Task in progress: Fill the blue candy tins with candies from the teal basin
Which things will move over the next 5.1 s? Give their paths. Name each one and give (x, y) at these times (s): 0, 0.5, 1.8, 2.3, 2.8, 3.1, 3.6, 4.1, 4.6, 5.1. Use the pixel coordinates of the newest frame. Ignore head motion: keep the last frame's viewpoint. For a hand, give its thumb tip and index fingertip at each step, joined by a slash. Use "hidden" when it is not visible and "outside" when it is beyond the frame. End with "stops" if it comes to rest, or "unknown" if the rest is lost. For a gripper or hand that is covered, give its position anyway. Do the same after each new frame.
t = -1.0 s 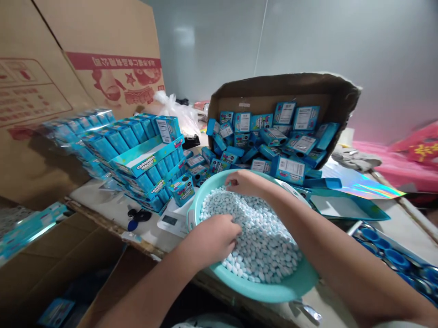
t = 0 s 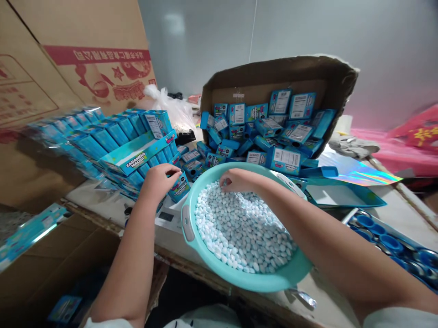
left hand: (180, 172)/(181, 173) (272, 260)/(264, 241) (225, 205)/(233, 201) (181, 173)/(182, 170) (229, 201)/(233, 200) (243, 239)/(243, 235) (245, 240)/(242, 237) (245, 243)/(243, 236) (242, 247)/(240, 244) (240, 248)/(244, 247)
right hand: (223, 191)/(221, 188) (224, 198)/(225, 192) (225, 196)/(229, 195) (223, 196)/(227, 194) (226, 196)/(230, 195) (224, 199)/(232, 198) (229, 198)/(233, 198) (231, 193)/(233, 195) (225, 191)/(229, 194) (226, 188)/(229, 192)

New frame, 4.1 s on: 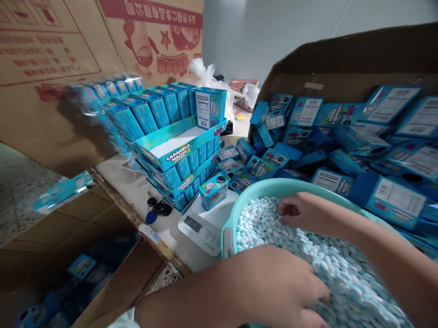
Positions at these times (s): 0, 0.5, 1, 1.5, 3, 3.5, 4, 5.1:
left hand: outside/(314, 306) outside/(309, 319) outside/(313, 322) (293, 249)/(312, 255) unknown
right hand: (284, 220)/(286, 223) (276, 214)/(281, 220) (278, 211)/(282, 217) (281, 210)/(283, 215) (277, 226)/(276, 217) unknown

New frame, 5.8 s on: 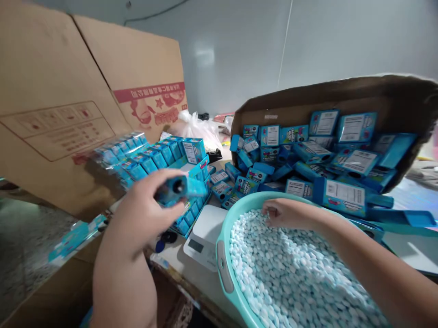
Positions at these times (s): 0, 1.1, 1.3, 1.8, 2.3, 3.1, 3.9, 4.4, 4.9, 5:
blue candy tin: (181, 190) (182, 153) (184, 157) (178, 161) (186, 151) (184, 157) stops
left hand: (184, 195)/(188, 173) (168, 146)/(182, 147) (168, 156)/(180, 147) (178, 144)/(172, 131) (192, 143)/(179, 136) (193, 173)/(187, 181) unknown

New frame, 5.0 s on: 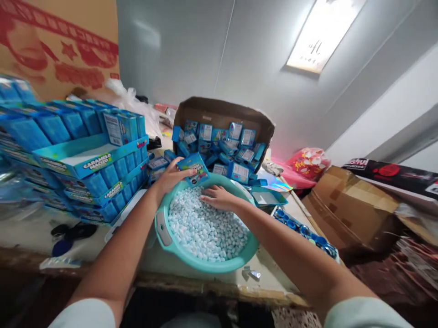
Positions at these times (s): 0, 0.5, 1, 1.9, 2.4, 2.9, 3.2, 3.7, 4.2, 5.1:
blue candy tin: (193, 169) (201, 175) (194, 165) (205, 174) (194, 175) (193, 172) (194, 173) (194, 173) (197, 176) (201, 185)
handful of blue and white candies: hidden hidden hidden hidden hidden hidden hidden hidden (212, 193) (221, 168)
left hand: (201, 170)/(194, 162) (200, 185)/(198, 174) (198, 174)/(193, 153) (202, 186)/(199, 166) (202, 177)/(199, 174) (200, 175)/(197, 171) (200, 176)/(198, 171) (201, 177)/(199, 172) (200, 185)/(199, 170) (200, 194)/(204, 185)
right hand: (201, 196)/(202, 190) (200, 208)/(200, 198) (201, 205)/(207, 208) (202, 182)/(203, 177) (196, 252)/(197, 206) (199, 216)/(195, 191) (197, 217)/(194, 195) (199, 217)/(193, 203) (204, 191)/(205, 195) (226, 155)/(223, 161)

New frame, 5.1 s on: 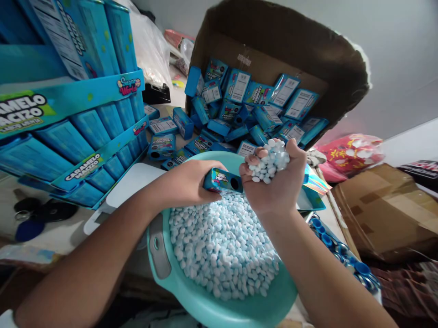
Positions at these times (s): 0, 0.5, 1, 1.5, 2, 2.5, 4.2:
handful of blue and white candies: (268, 160) (261, 169) (259, 171) (258, 174) (254, 176) (256, 169) hidden
left hand: (220, 196)/(228, 181) (223, 196)/(229, 180) (224, 197)/(229, 181) (222, 196)/(226, 183) (221, 198)/(226, 183) (222, 196)/(229, 178) (226, 203)/(226, 184)
right hand: (287, 138)/(276, 149) (280, 144)/(269, 158) (280, 145)/(273, 163) (276, 149)/(269, 165) (274, 147)/(265, 172) (274, 148)/(266, 172) (260, 155)/(221, 133)

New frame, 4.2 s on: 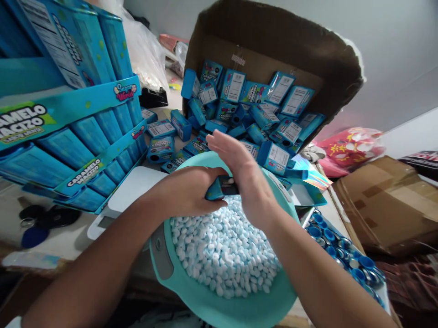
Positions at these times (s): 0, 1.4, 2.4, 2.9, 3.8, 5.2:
blue candy tin: (222, 188) (212, 156) (223, 185) (225, 182) (226, 186) (208, 149)
handful of blue and white candies: hidden (219, 203) (252, 171) (250, 177) (255, 166) hidden
left hand: (226, 202)/(226, 184) (220, 170)/(210, 148) (224, 199)/(231, 175) (229, 202)/(234, 174) (233, 205)/(238, 180) (223, 154)/(208, 130)
right hand: (253, 153)/(216, 134) (209, 207)/(220, 217) (275, 145)/(263, 158) (291, 144)/(260, 156) (314, 132)/(263, 161) (219, 187)/(224, 198)

